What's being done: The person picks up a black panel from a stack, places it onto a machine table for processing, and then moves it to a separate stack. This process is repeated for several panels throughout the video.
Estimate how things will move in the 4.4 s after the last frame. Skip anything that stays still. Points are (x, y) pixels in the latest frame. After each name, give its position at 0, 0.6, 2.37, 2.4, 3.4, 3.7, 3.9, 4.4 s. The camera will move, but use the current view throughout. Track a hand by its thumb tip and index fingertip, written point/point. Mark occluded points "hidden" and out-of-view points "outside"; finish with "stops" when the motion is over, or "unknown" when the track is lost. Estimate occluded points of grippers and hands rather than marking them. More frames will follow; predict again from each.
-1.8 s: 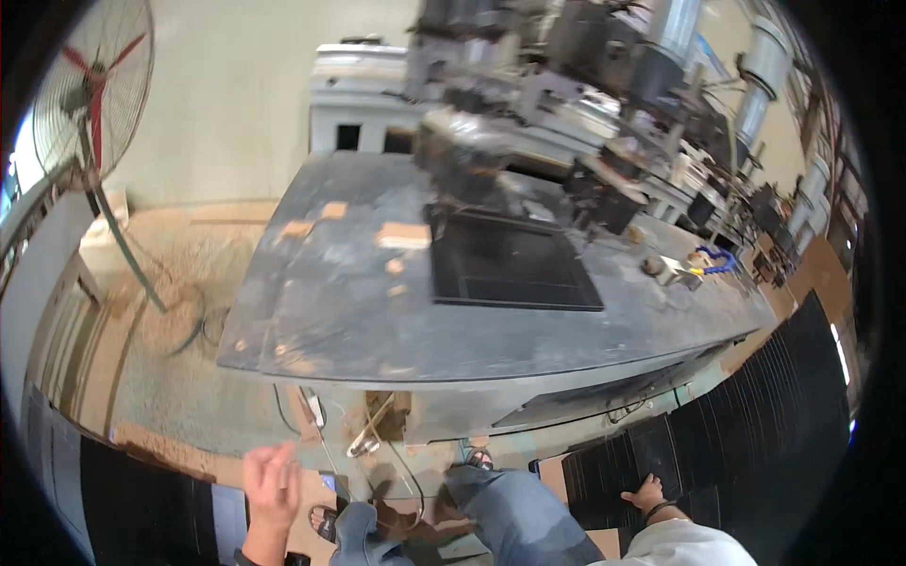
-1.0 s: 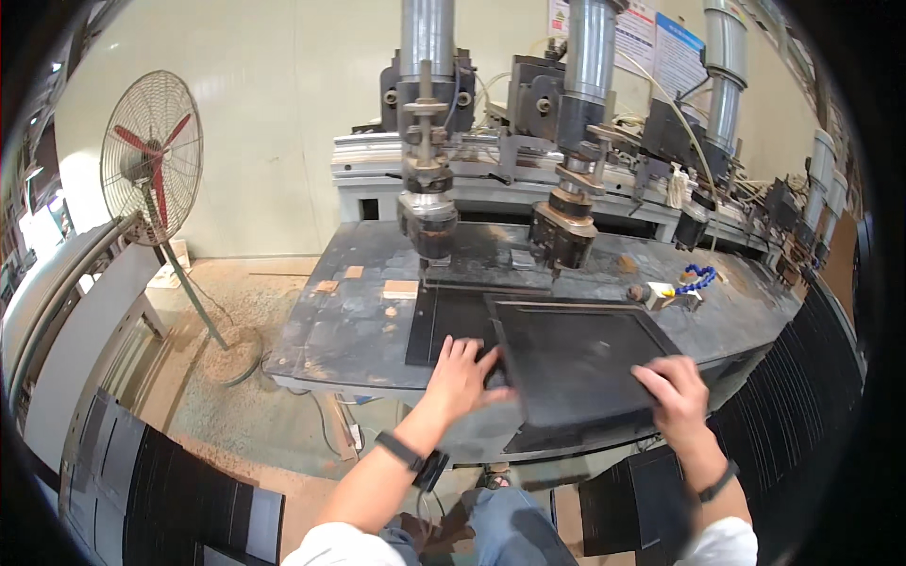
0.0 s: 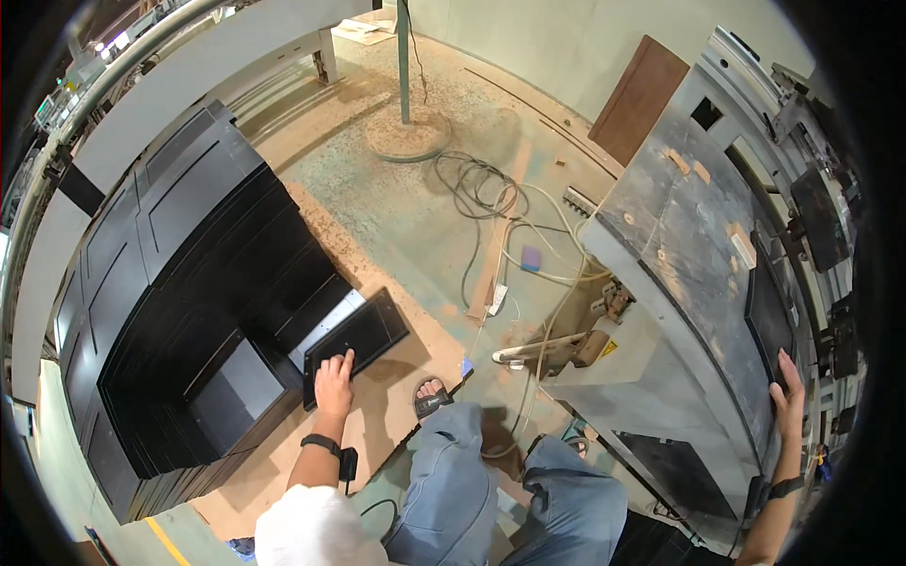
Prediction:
black panel: (355, 341) (338, 336) (356, 355) (356, 355) hidden hidden hidden hidden
black panel: (769, 314) (769, 314) (410, 387) (402, 385) (340, 322) (408, 399) stops
black panel: hidden hidden (774, 330) (773, 328) (772, 334) (772, 334) (772, 334) (714, 423)
black panel: hidden hidden hidden hidden hidden (645, 564) (662, 565) (765, 409)
left hand: (346, 377)/(351, 352) (335, 362)/(328, 335) (362, 440)/(370, 420) (358, 435)/(368, 414) (347, 348)/(338, 323) (600, 354)/(634, 328) (753, 392)/(773, 346) (652, 433)/(691, 420)

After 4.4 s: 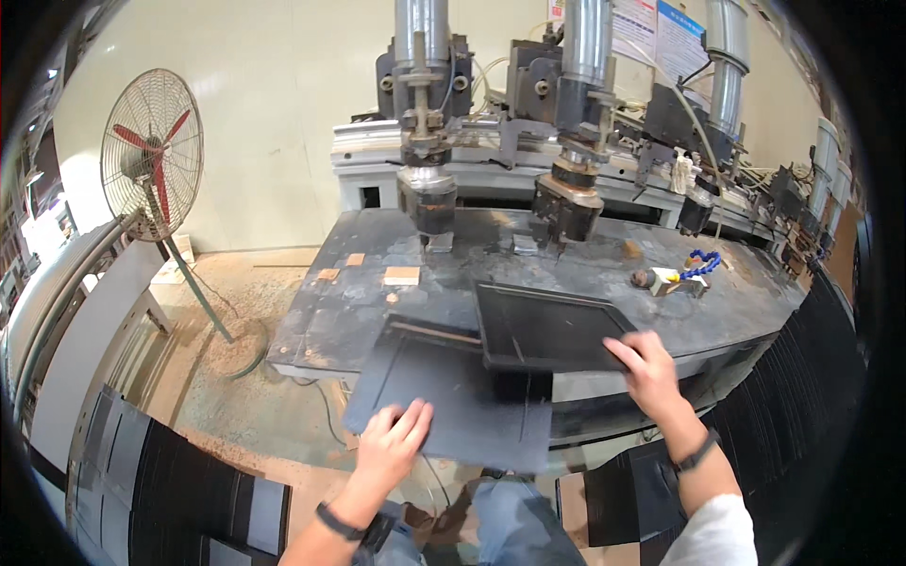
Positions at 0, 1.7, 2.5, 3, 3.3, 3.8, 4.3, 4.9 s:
black panel: (450, 396) hidden (265, 501) (265, 501) (265, 501) hidden hidden hidden
black panel: (555, 330) (498, 292) (483, 363) (309, 507) (298, 511) (261, 502) hidden hidden
black panel: hidden hidden (710, 370) (507, 297) (496, 282) (509, 282) stops
left hand: (412, 436)/(426, 410) (299, 433)/(294, 418) (454, 404)/(459, 389) (301, 550)/(295, 535) (299, 550)/(294, 526) (277, 511)/(269, 500) (279, 504)/(270, 502) (461, 433)/(457, 417)
right hand: (633, 370)/(616, 345) (630, 431)/(666, 402) (725, 457)/(735, 437) (554, 341)/(555, 314) (552, 319)/(546, 294) (575, 316)/(574, 298) (549, 336)/(553, 306) (680, 565)/outside

